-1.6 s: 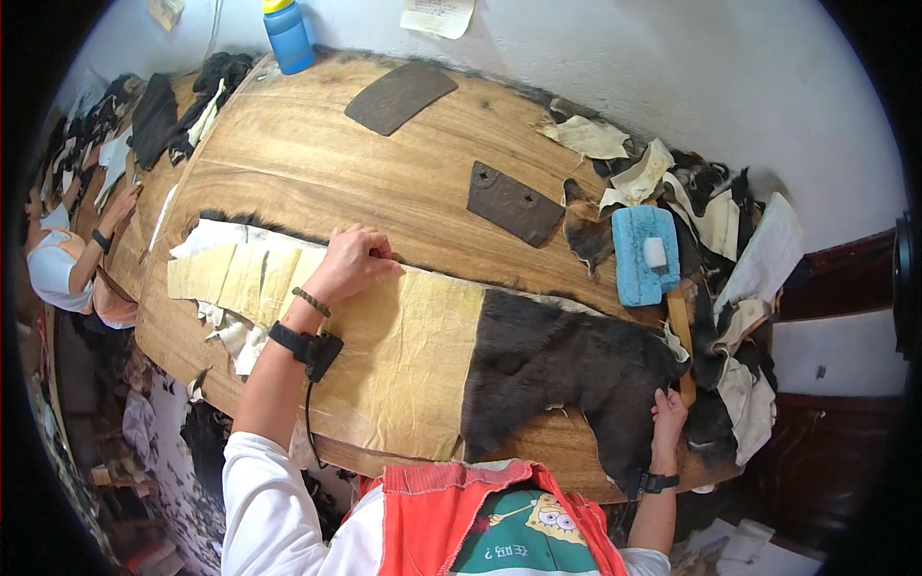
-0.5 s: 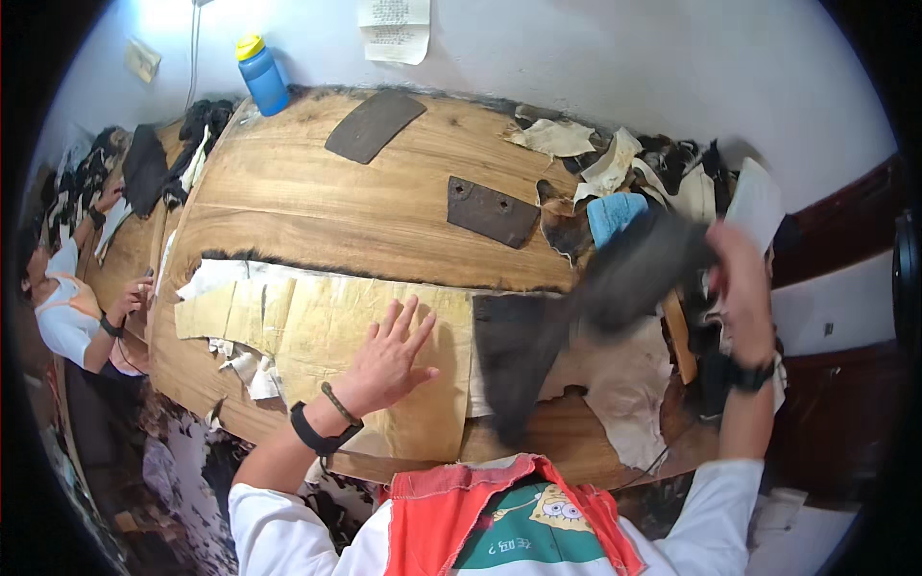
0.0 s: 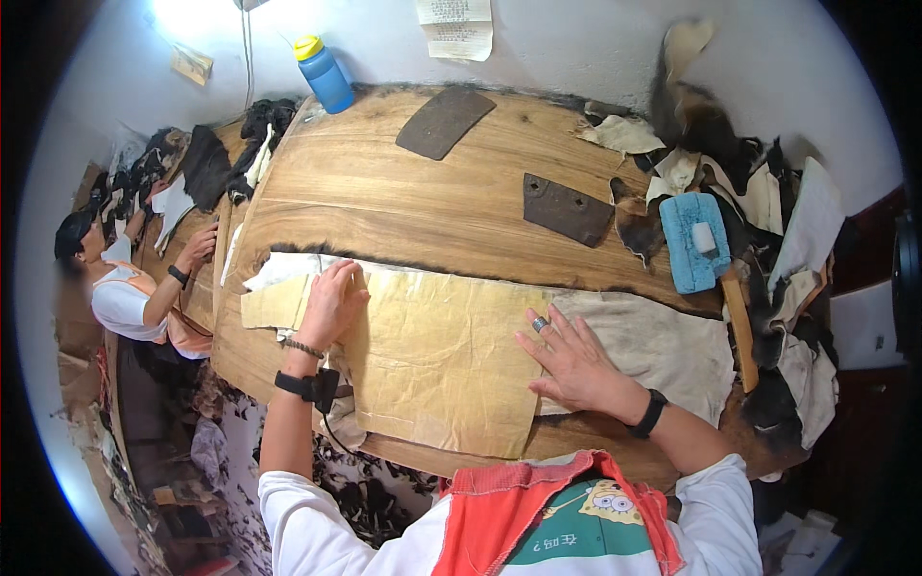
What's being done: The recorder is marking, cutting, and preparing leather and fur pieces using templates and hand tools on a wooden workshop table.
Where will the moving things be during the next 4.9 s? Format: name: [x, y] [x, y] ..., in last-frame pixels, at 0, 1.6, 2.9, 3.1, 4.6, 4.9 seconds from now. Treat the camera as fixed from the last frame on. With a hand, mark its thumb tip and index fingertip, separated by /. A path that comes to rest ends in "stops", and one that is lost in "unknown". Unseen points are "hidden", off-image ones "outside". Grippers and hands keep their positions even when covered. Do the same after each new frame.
dark brown fur piece: [694, 112] [655, 140] stops
yellow paper template: [418, 346] [421, 347] [388, 372] [399, 357] [418, 350] [418, 350]
large pale fur-backed hide: [641, 346] [641, 346] [323, 367] [614, 360] [561, 347] [566, 344]
dark metal weight with two holes: [566, 210] [556, 207] [452, 306] [464, 302] stops
left hand: [361, 294]/[356, 267] [443, 375]/[440, 318] [302, 350]/[288, 337] [376, 414]/[378, 372] [507, 403]/[524, 371] [564, 414]/[582, 389]
right hand: [534, 385]/[524, 333] [568, 221]/[580, 172] [464, 370]/[453, 314] [475, 381]/[473, 328] [549, 422]/[554, 381] [676, 368]/[678, 339]

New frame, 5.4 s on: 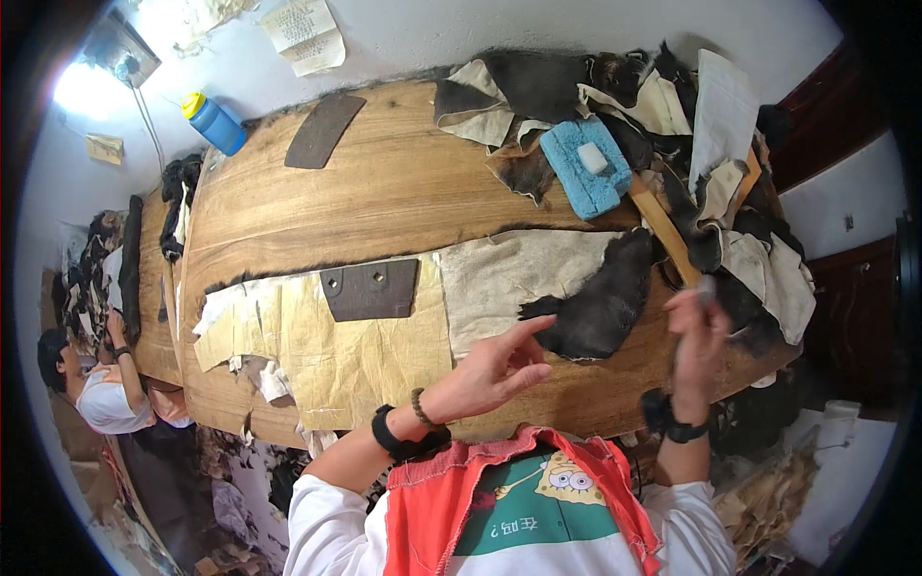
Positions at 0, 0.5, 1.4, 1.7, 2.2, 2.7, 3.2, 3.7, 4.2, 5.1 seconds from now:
yellow paper template: [346, 346] [346, 346] [346, 346] [346, 346] [346, 346] [346, 346] [335, 348] [348, 338] [318, 318] [373, 230]
large pale fur-backed hide: [490, 288] [479, 322] [477, 330] [267, 374] [267, 374] [267, 374] [267, 374] [267, 374] [267, 374] [317, 339]
dark metal weight with two holes: [370, 289] [370, 289] [370, 289] [370, 289] [370, 289] [370, 289] [345, 298] [267, 324] [267, 324] hidden
flared metal fur knife: [706, 295] [404, 291] [417, 276] [425, 340] [417, 367] [390, 300] [426, 282] [434, 392] [399, 262] [424, 278]
wide pale hide offcut: hidden hidden hidden [533, 298] [567, 119] [516, 153] stops
left hand: [538, 366]/[547, 332] [439, 299]/[437, 300] [440, 282]/[436, 282] [447, 347]/[443, 346] [452, 368]/[446, 369] [416, 373]/[405, 345] [347, 344]/[326, 296] [312, 345]/[302, 307] [258, 356]/[255, 340] [309, 366]/[274, 332]
right hand: [675, 300]/[673, 302] [453, 260]/[462, 237] [458, 256]/[460, 257] [486, 265]/[488, 263] [587, 49]/[611, 14] [374, 318]/[375, 293] [397, 320]/[392, 262] [417, 417]/[397, 383] [410, 274]/[419, 268] [421, 287]/[417, 256]

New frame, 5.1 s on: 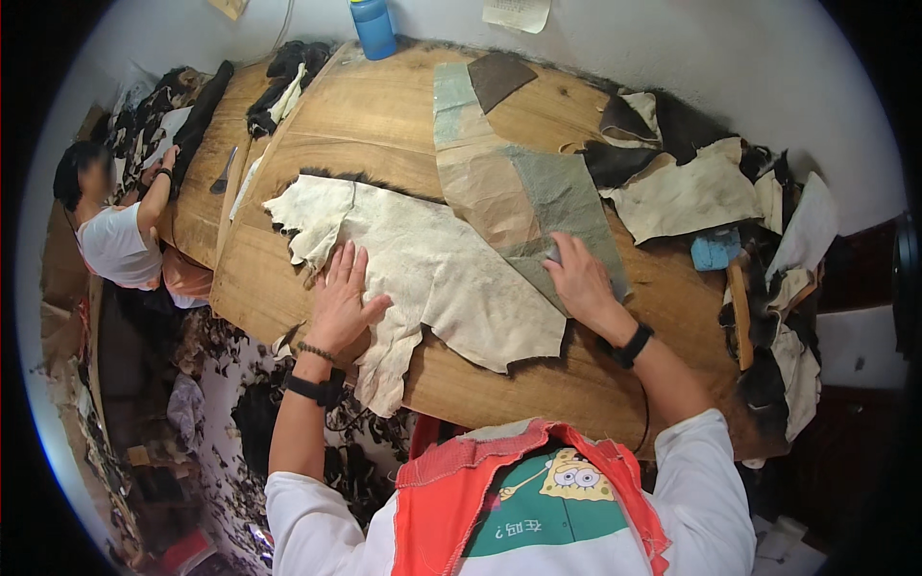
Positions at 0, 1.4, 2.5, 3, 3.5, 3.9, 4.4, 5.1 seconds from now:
large pale fur-backed hide: [421, 274] [387, 259] [382, 266] [391, 256] [378, 250] [389, 269] [423, 263] [420, 268]
flared metal fur knife: [565, 259] [631, 308] stops
wide pale hide offcut: [684, 194] [684, 194] [684, 194] [684, 194] [684, 194] [684, 194] [694, 196] [672, 33]
left hand: [388, 298]/[363, 248] [375, 369]/[373, 370] [314, 354]/[317, 372] [331, 182]/[323, 173] [319, 177]/[309, 193] [318, 184]/[312, 178] [330, 241]/[347, 202] [274, 212]/[290, 193]
right hand: [548, 266]/[555, 236] [414, 237]/[431, 195] [398, 247]/[411, 201] [389, 219]/[415, 188] [419, 190]/[450, 157] [405, 189]/[439, 159] [682, 215]/[712, 224] [703, 35]/[713, 31]

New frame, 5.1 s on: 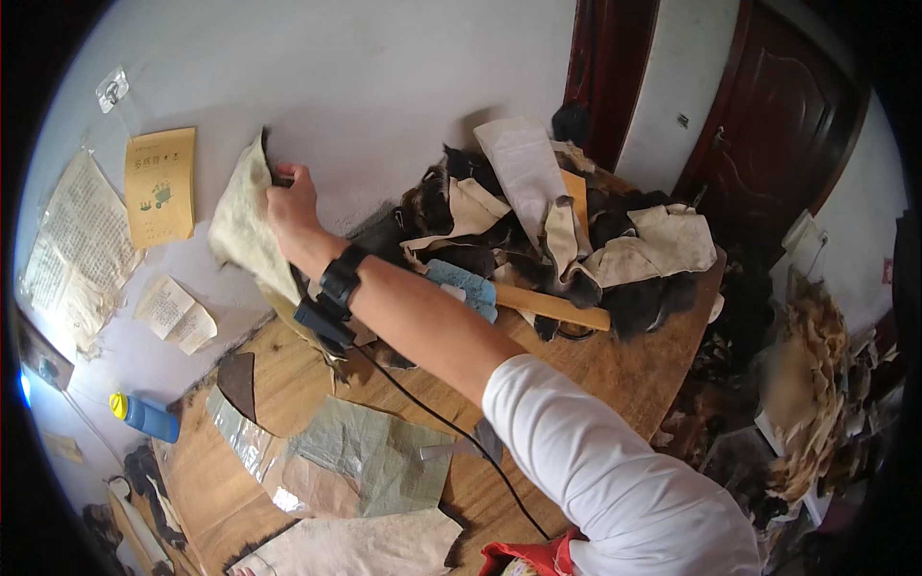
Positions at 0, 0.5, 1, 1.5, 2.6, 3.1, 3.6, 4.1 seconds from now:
flared metal fur knife: [475, 444] [475, 444] [475, 444] [475, 444] [475, 444] [475, 444] [447, 442] [498, 396]
wide pale hide offcut: [259, 230] [298, 356] stops
fur scrap with long strip: [468, 212] [453, 209] [485, 259] [541, 432] outside [434, 575] [447, 569] [453, 561]
left hand: outside/[239, 568] outside/[249, 567] outside/[249, 569] outside/[238, 560] outside outside outside/[352, 568] outside/[391, 560]
right hand: [275, 196]/[282, 174] [447, 195]/[455, 198] [509, 129]/[489, 143] [581, 376]/[556, 367] [516, 554]/[514, 539] [491, 532]/[483, 507] [459, 453]/[448, 429] [434, 426]/[429, 387]

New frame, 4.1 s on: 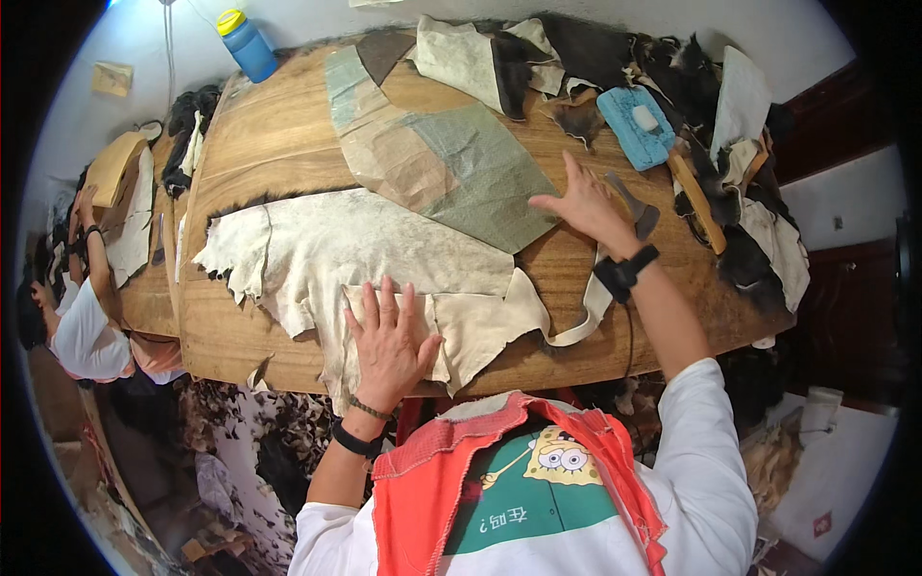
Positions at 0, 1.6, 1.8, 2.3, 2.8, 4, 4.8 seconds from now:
yellow paper template: [444, 161] [419, 287] [416, 289] [430, 189] [435, 175] stops
large pale fur-backed hide: [357, 252] [357, 252] [357, 252] [357, 252] [357, 252] [360, 260] [341, 264]
fur scrap with long strip: [473, 328] [454, 371] [455, 373] [437, 336] [445, 334] [664, 260] [664, 260]
left hand: [433, 338]/[410, 289] [379, 389]/[379, 374] [357, 386]/[356, 370] [353, 349]/[340, 313] [388, 340]/[387, 326] [409, 220]/[386, 171] [436, 290]/[440, 237]
right hand: [547, 199]/[570, 166] [510, 363]/[488, 356] [522, 329]/[515, 312] [522, 179]/[518, 177] [541, 335]/[531, 296] [380, 291]/[376, 286] [517, 245]/[527, 214]

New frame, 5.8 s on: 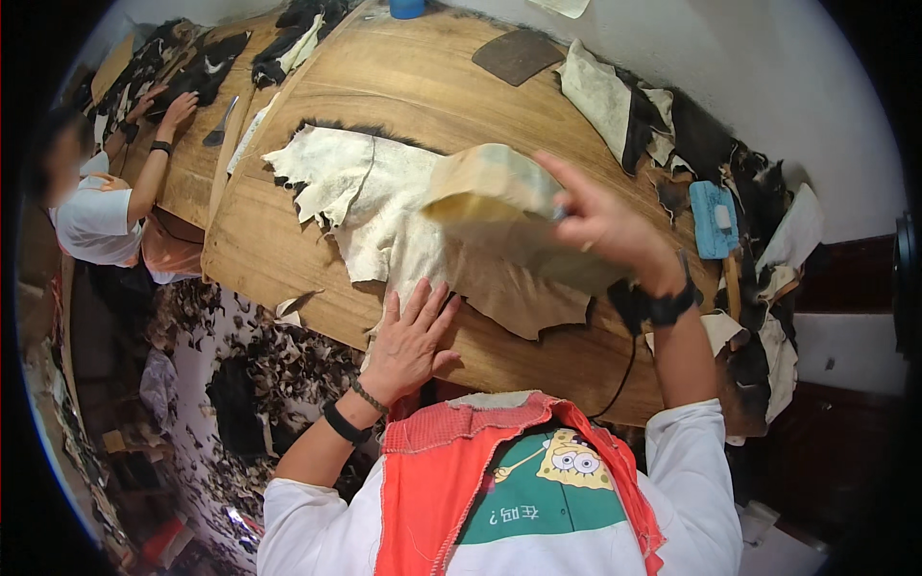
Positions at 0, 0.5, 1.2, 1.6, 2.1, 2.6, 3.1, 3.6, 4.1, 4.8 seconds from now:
yellow paper template: [511, 213] [478, 264] [492, 256] [487, 250] [486, 254] [497, 251] [482, 231] [482, 226] [468, 246] [460, 260]
large pale fur-backed hide: [411, 230] [411, 230] [411, 230] [411, 230] [411, 230] [411, 230] [321, 186] [321, 186] [317, 206] [340, 211]
dark metal weight with two holes: [571, 220] [571, 220] [558, 214] [559, 208] [540, 226] [564, 234] stops
left hand: [455, 355]/[452, 298] [427, 361]/[419, 340] [456, 277]/[441, 230] [454, 289]/[440, 241] [452, 288]/[434, 242] [448, 256]/[472, 241] [347, 217]/[334, 220] [349, 223]/[352, 203] [349, 238]/[343, 233] [378, 262]/[364, 286]
right hand: [558, 233]/[538, 170] [513, 266]/[523, 218] [553, 246]/[577, 204] [559, 237]/[579, 190] [540, 229]/[546, 201] [467, 214]/[475, 184] [493, 215]/[503, 171] [494, 218]/[490, 180] [403, 240]/[385, 212] [397, 194]/[388, 146]

